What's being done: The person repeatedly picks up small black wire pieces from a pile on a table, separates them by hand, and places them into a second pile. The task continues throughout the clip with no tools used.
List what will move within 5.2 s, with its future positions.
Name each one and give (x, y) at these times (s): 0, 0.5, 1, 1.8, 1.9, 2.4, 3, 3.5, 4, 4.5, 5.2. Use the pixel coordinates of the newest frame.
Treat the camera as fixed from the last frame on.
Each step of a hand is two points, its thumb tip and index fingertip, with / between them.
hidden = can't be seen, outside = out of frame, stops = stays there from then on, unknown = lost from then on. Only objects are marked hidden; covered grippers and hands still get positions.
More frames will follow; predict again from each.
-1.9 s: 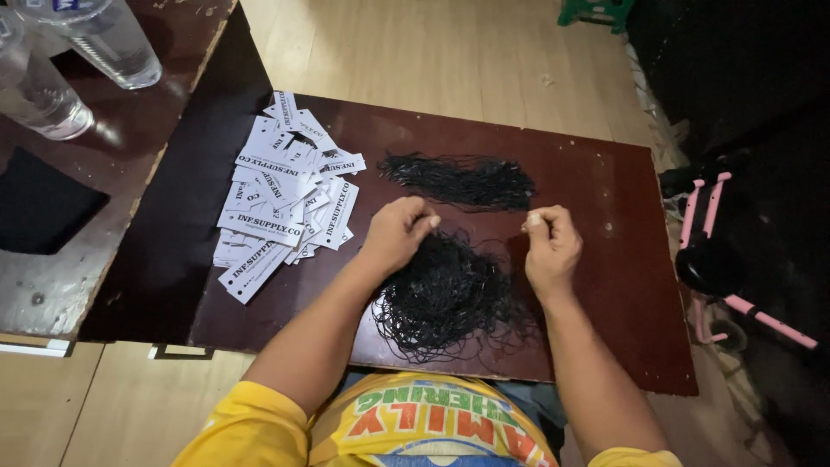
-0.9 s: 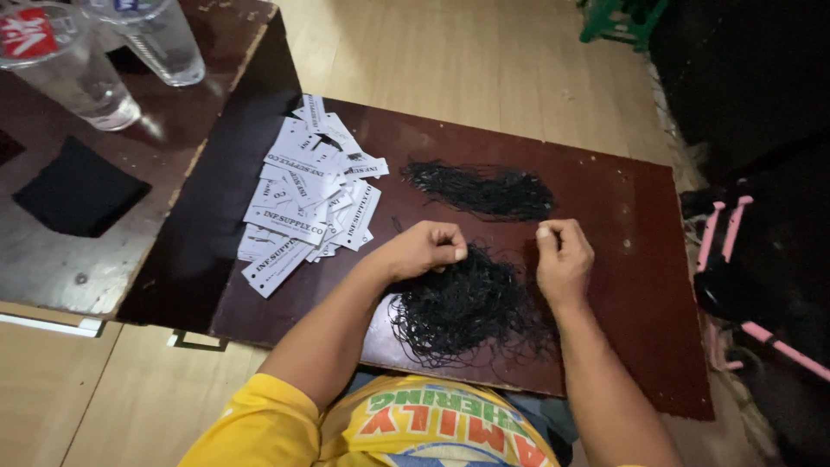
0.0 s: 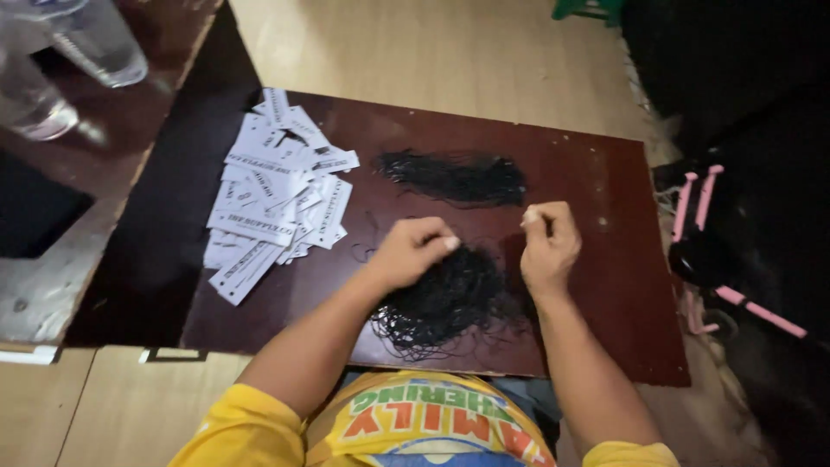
thin black wire piece: (490, 233) (482, 238) (475, 241) (455, 210) (455, 211) (455, 210) (450, 210) (455, 209) stops
left hand: (455, 242)/(456, 244) (463, 264)/(455, 242) (469, 249)/(470, 246) (403, 205)/(390, 204) (401, 205)/(390, 203) (388, 206)/(395, 195) (401, 208)/(400, 204) (401, 212)/(407, 199) (404, 222)/(411, 203) (406, 205)/(417, 193) (423, 233)/(423, 233)
right hand: (534, 211)/(532, 218) (528, 213)/(526, 213) (485, 228)/(484, 226) (506, 222)/(512, 220) (506, 221)/(513, 220) (527, 221)/(524, 214) (510, 228)/(501, 220) (514, 226)/(508, 215) (506, 227)/(505, 213) (508, 220)/(502, 211) (502, 224)/(497, 216)

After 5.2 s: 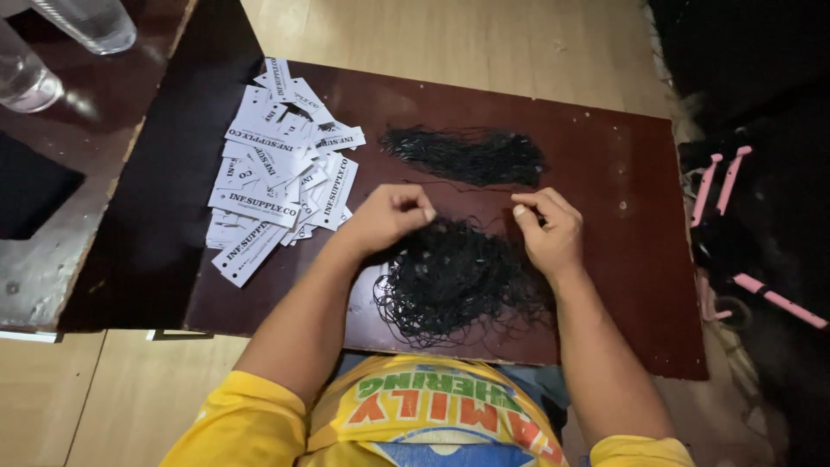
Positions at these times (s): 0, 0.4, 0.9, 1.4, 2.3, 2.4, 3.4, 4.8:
thin black wire piece: hidden (456, 225) (470, 226) (482, 228) (436, 210) (435, 210) (460, 189) (461, 183)
left hand: (434, 217)/(433, 216) (435, 209)/(436, 200) (449, 217)/(448, 191) (463, 250)/(452, 239) (377, 197)/(369, 189) (371, 198)/(368, 190) (399, 189)/(407, 180) (398, 184)/(404, 172)
right hand: (518, 209)/(512, 200) (478, 240)/(480, 236) (498, 226)/(493, 217) (516, 216)/(508, 204) (507, 222)/(496, 214) (503, 226)/(493, 216) (530, 208)/(518, 197) (520, 208)/(519, 189)

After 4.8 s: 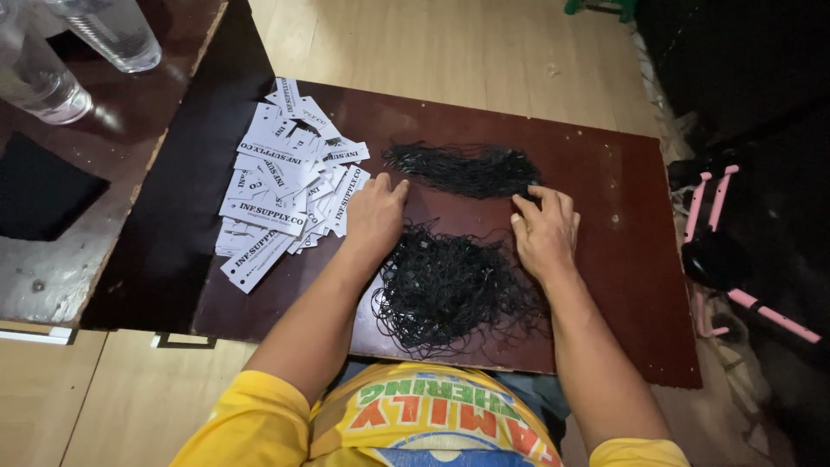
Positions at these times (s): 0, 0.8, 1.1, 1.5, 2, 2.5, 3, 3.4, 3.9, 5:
thin black wire piece: hidden (472, 238) (487, 238) (481, 209) (465, 198) (465, 200) (462, 200) (466, 201) (462, 202) hidden
left hand: (400, 195)/(405, 184) (478, 240)/(470, 231) (473, 242)/(473, 234) (423, 194)/(429, 199) (407, 186)/(401, 190) (406, 189)/(396, 191) (402, 195)/(394, 192) (397, 204)/(396, 200) (403, 209)/(404, 199) (408, 196)/(415, 185)
right hand: (516, 220)/(516, 201) (473, 242)/(478, 233) (502, 220)/(502, 228) (547, 207)/(544, 206) (528, 213)/(523, 207) (527, 216)/(526, 209) (524, 213)/(525, 207) (541, 218)/(530, 208) (530, 222)/(516, 222) (505, 240)/(499, 231)

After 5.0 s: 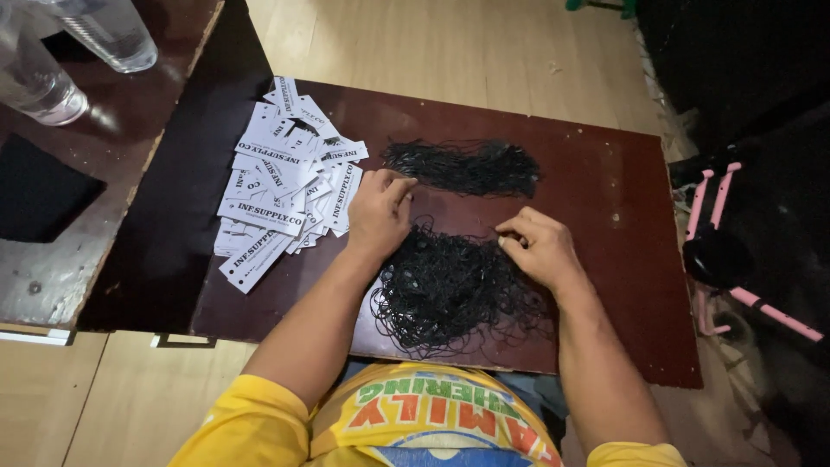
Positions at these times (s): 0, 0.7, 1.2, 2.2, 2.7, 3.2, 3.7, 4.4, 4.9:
thin black wire piece: (486, 237) (485, 236) (484, 233) (464, 198) (461, 197) (458, 198) (462, 195) hidden hidden
left hand: (407, 195)/(414, 185) (451, 215)/(460, 197) (487, 235)/(482, 231) (410, 194)/(400, 188) (386, 178)/(389, 172) (400, 203)/(399, 200) (398, 197)/(405, 182) (403, 185)/(409, 171) (401, 186)/(412, 176)
right hand: (504, 240)/(498, 230) (510, 222)/(501, 216) (495, 225)/(488, 218) (519, 214)/(524, 213) (540, 213)/(539, 204) (526, 223)/(518, 213) (531, 220)/(520, 209) (480, 236)/(470, 224) (384, 278)/(390, 275)

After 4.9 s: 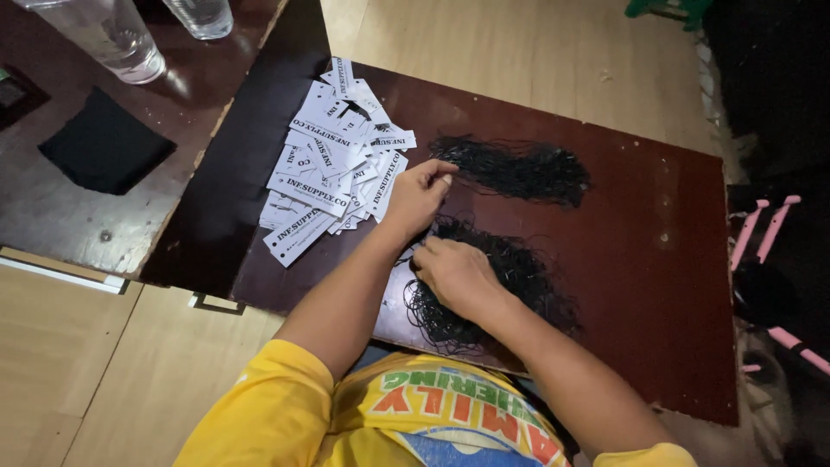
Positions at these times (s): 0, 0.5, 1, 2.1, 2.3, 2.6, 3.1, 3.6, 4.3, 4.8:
thin black wire piece: hidden (475, 227) (516, 229) (501, 221) (509, 229) (528, 239) (523, 230) (514, 224) (510, 216) (520, 214)
left hand: (446, 179)/(458, 170) (479, 203)/(490, 189) (496, 238)/(496, 239) (464, 190)/(466, 196) (491, 203)/(493, 184) (512, 247)/(512, 250) (505, 227)/(510, 225) (488, 203)/(490, 205) (470, 208)/(469, 206) (458, 229)/(453, 221)
right hand: (418, 268)/(424, 266) (487, 247)/(482, 243) (541, 219)/(542, 222) (546, 229)/(550, 219) (540, 229)/(540, 225) (546, 230)/(548, 221) (532, 239)/(533, 210) (546, 229)/(545, 217) (560, 219)/(552, 215) (594, 211)/(584, 206)

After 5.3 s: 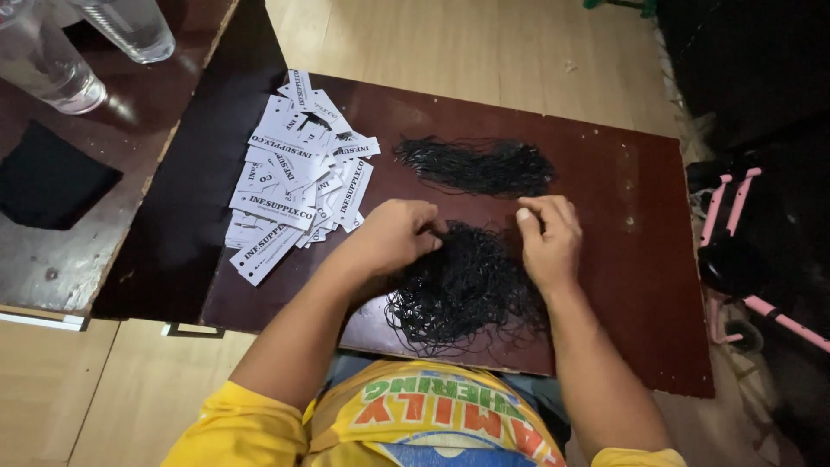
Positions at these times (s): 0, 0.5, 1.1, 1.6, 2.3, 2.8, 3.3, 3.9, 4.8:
thin black wire piece: (480, 223) (481, 229) (488, 233) (511, 227) (470, 197) (470, 196) (474, 192) hidden hidden
left hand: (433, 244)/(434, 232) (472, 237)/(476, 222) (470, 240)/(465, 225) (468, 233)/(468, 234) (416, 193)/(405, 188) (410, 200)/(411, 195) (422, 203)/(421, 182) (441, 215)/(442, 191) (418, 225)/(413, 214)
right hand: (523, 211)/(520, 202) (488, 233)/(488, 218) (512, 218)/(509, 223) (572, 196)/(571, 202) (529, 214)/(527, 207) (537, 220)/(528, 212) (532, 221)/(528, 206) (529, 218)/(518, 203) (504, 229)/(495, 223)

